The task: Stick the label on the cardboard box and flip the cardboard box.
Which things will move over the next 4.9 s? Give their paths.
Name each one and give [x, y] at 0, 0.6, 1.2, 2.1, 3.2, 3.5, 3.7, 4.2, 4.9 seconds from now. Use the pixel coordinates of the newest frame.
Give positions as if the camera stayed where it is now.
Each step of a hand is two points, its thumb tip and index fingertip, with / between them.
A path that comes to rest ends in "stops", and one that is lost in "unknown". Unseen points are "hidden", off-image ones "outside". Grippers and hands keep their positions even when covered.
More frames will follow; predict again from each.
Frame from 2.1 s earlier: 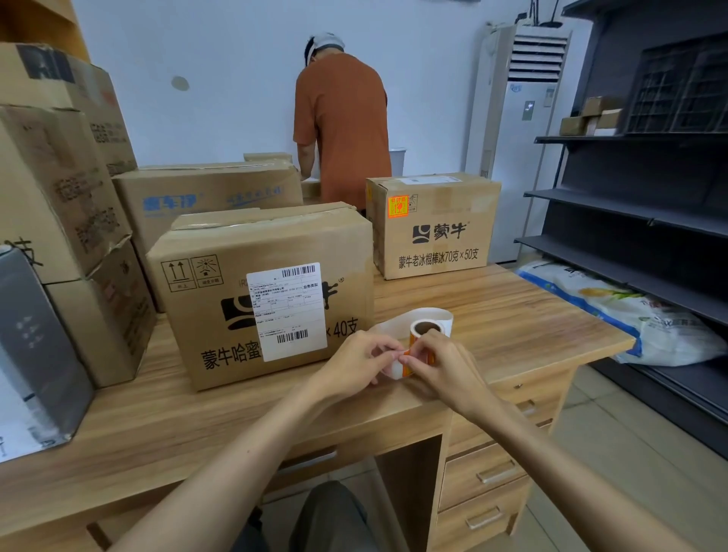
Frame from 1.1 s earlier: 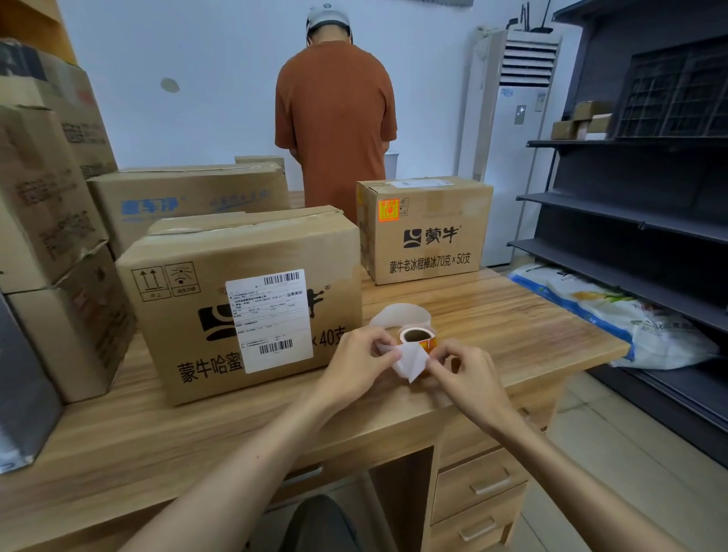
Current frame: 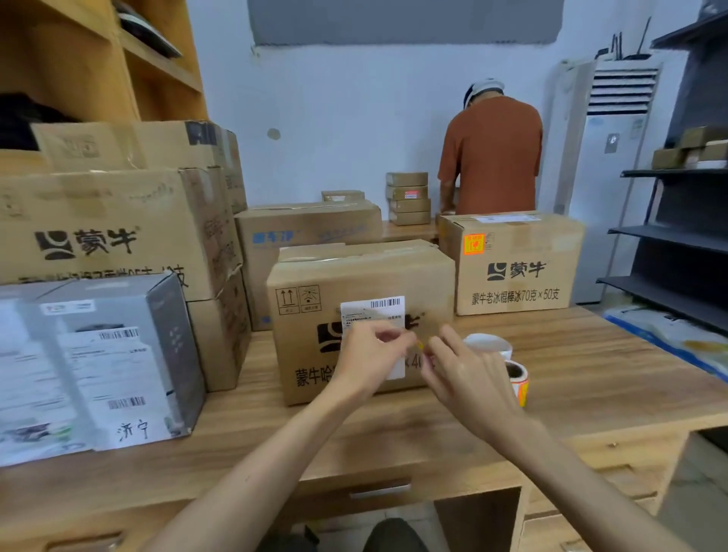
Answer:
orange fragile label: [417, 341] [326, 335] [291, 303] [290, 302] [293, 306] [294, 306] [292, 306] [293, 307] [311, 321]
left hand: [414, 331]/[413, 350] [309, 331]/[310, 343] [279, 298]/[280, 310] [277, 294]/[262, 288] [292, 313]/[274, 282] [286, 320]/[274, 281] [281, 311]/[274, 281] [277, 296]/[277, 283] [260, 289]/[274, 280]
right hand: [430, 352]/[442, 360] [342, 327]/[346, 336] [307, 294]/[311, 304] [305, 286]/[325, 289] [300, 318]/[318, 282] [306, 317]/[318, 281] [305, 302]/[319, 281] [306, 289]/[320, 283] [298, 317]/[338, 298]

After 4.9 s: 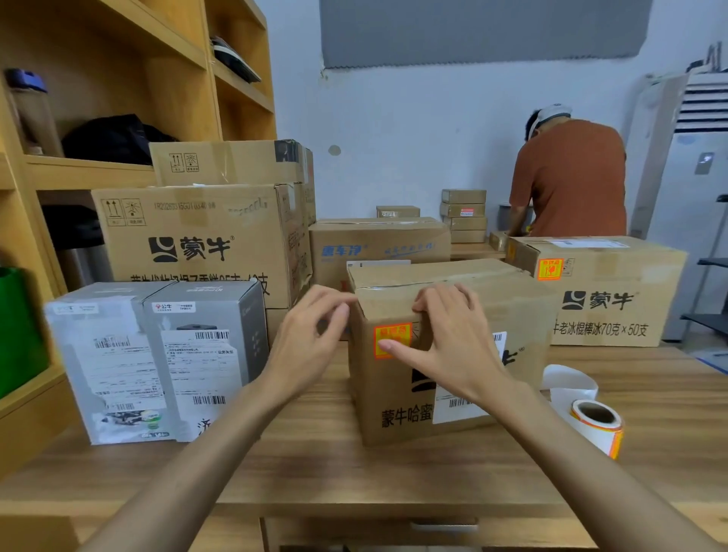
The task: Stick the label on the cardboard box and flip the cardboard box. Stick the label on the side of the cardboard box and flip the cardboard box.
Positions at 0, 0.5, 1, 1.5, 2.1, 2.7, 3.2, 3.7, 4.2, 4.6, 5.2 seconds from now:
Mengniu 40-pack cardboard box: [449, 347] [448, 356] [407, 367] [404, 356] [411, 352] stops
orange fragile label: [392, 340] [413, 349] hidden hidden hidden hidden hidden hidden hidden hidden hidden
orange fragile label: hidden hidden hidden hidden hidden hidden hidden [567, 430] [567, 435] [567, 439] [570, 450]
left hand: [344, 304]/[356, 296] [354, 279]/[354, 256] [354, 336]/[349, 305] [359, 326]/[351, 298] [402, 328]/[395, 309] [588, 437]/[594, 414] [558, 423]/[556, 423] [527, 408]/[535, 393] [549, 413]/[550, 413] [545, 417]/[546, 425] [562, 430]/[572, 434]
right hand: [384, 335]/[419, 319] [389, 342]/[435, 326] [451, 355]/[458, 305] [450, 332]/[455, 285] [510, 346]/[513, 328] [627, 425]/[607, 417] [599, 439]/[587, 424] [575, 428]/[585, 426] [578, 432]/[586, 426] [579, 432]/[590, 420] [558, 440]/[574, 448]

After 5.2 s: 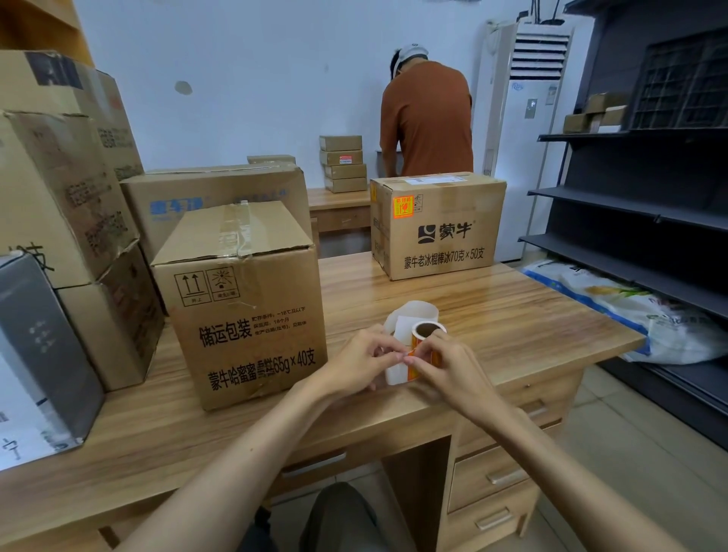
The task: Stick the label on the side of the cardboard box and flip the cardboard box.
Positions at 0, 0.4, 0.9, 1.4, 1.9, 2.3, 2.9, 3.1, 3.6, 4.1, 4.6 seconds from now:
orange fragile label: [413, 366] [415, 365] [417, 356] [459, 339] [371, 303] [263, 294] [198, 298] [195, 290] [192, 289] stops
left hand: [406, 351]/[415, 353] [407, 354]/[417, 352] [396, 343]/[402, 343] [393, 336]/[399, 331] [368, 286]/[367, 305] [251, 293]/[252, 300] [175, 295]/[180, 303] [179, 286]/[179, 296] [175, 284]/[171, 296] [167, 278]/[148, 270] [171, 269]/[156, 266]
right hand: [403, 361]/[416, 364] [411, 358]/[418, 365] [436, 359]/[436, 367] [477, 343]/[481, 351] [384, 311]/[389, 318] [293, 290]/[307, 301] [217, 292]/[226, 303] [213, 281]/[223, 292] [207, 280]/[220, 287] [211, 271]/[235, 263] [197, 266]/[224, 258]

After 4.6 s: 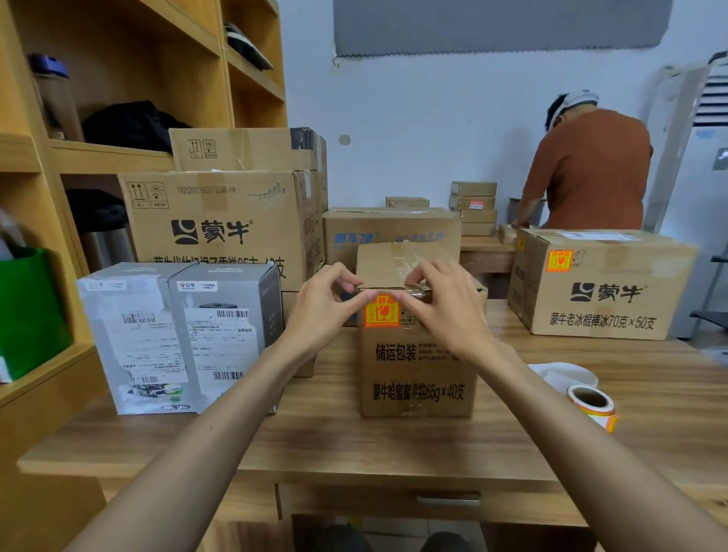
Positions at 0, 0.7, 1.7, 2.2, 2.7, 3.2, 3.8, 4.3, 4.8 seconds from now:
Mengniu 40-pack cardboard box: [419, 335] [419, 335] [419, 335] [413, 339] [432, 337] [434, 326] [560, 242] [624, 175] [623, 188]
orange fragile label: hidden hidden hidden hidden [401, 315] [381, 293] [503, 187] [574, 134] [588, 150]
orange fragile label: [382, 310] [381, 310] [380, 308] [351, 301] [340, 285] hidden hidden hidden hidden
left hand: [374, 291]/[361, 287] [381, 323]/[359, 288] [368, 319]/[366, 282] [344, 307]/[339, 269] [361, 326]/[352, 319] [397, 347]/[355, 303] [506, 249]/[467, 207] [571, 187]/[551, 154] [584, 194]/[561, 166]
right hand: [393, 292]/[411, 288] [391, 323]/[411, 290] [399, 321]/[405, 285] [425, 316]/[430, 290] [508, 282]/[520, 275] [491, 301]/[507, 286] [634, 241]/[658, 220] [690, 187]/[720, 158] [683, 203]/[700, 184]

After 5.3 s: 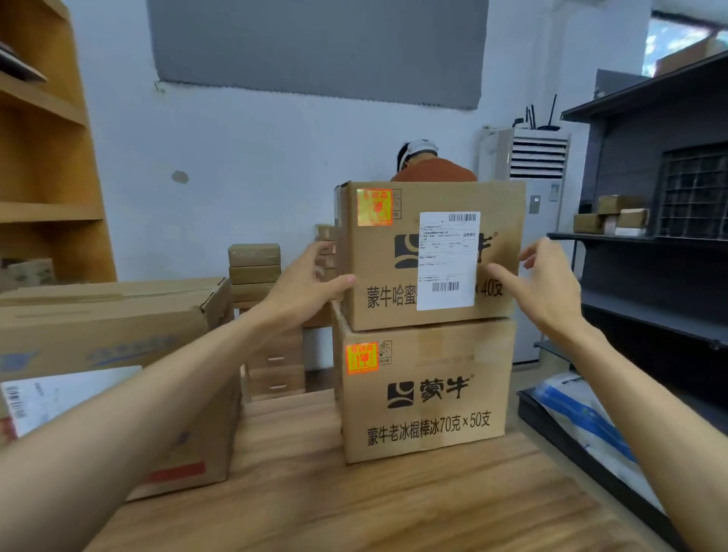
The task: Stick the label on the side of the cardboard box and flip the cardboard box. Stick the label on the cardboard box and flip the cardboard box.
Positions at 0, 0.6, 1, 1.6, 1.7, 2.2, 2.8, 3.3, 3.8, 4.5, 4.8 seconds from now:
cardboard box with blue print: [114, 393] outside outside outside [4, 441] outside outside stops
left hand: [354, 272]/[333, 238] outside outside outside outside outside outside outside outside outside outside
right hand: [489, 265]/[518, 260] [155, 339]/[191, 317] [129, 348]/[169, 295] [175, 353]/[206, 304] [183, 354]/[218, 306] [157, 431]/[210, 354] outside outside outside outside outside

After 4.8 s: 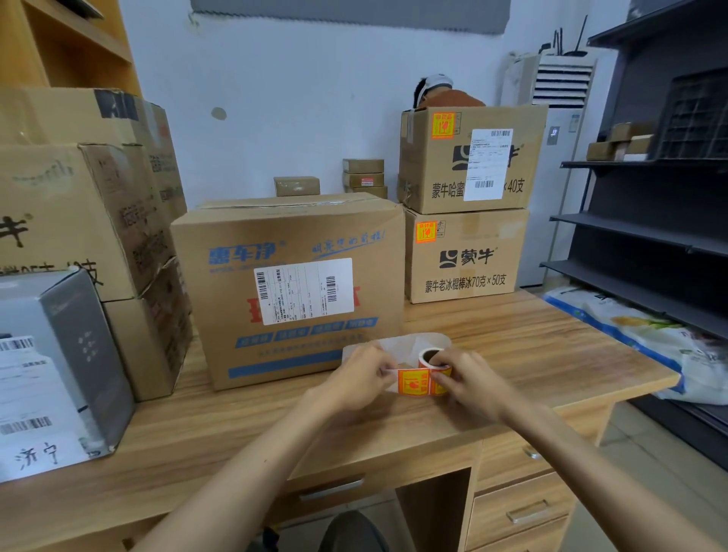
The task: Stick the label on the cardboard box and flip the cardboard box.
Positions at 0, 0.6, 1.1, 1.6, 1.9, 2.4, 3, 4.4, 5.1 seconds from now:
orange fragile label: [414, 381] [415, 385] [412, 387] [412, 392] [412, 393] [409, 392] [448, 387] [242, 300] [202, 250]
left hand: [393, 372]/[395, 379] [398, 374]/[401, 378] [400, 376]/[404, 385] [403, 377]/[416, 380] [407, 378]/[418, 382] [403, 375]/[412, 378] [392, 368]/[401, 370] [226, 297]/[230, 301] [184, 240]/[186, 251]
right hand: [433, 373]/[426, 368] [429, 373]/[432, 355] [402, 389]/[419, 389] [406, 386]/[419, 388] [408, 384]/[418, 387] [416, 386]/[425, 394] [464, 388]/[470, 395] [263, 292]/[267, 295] [209, 238]/[218, 248]

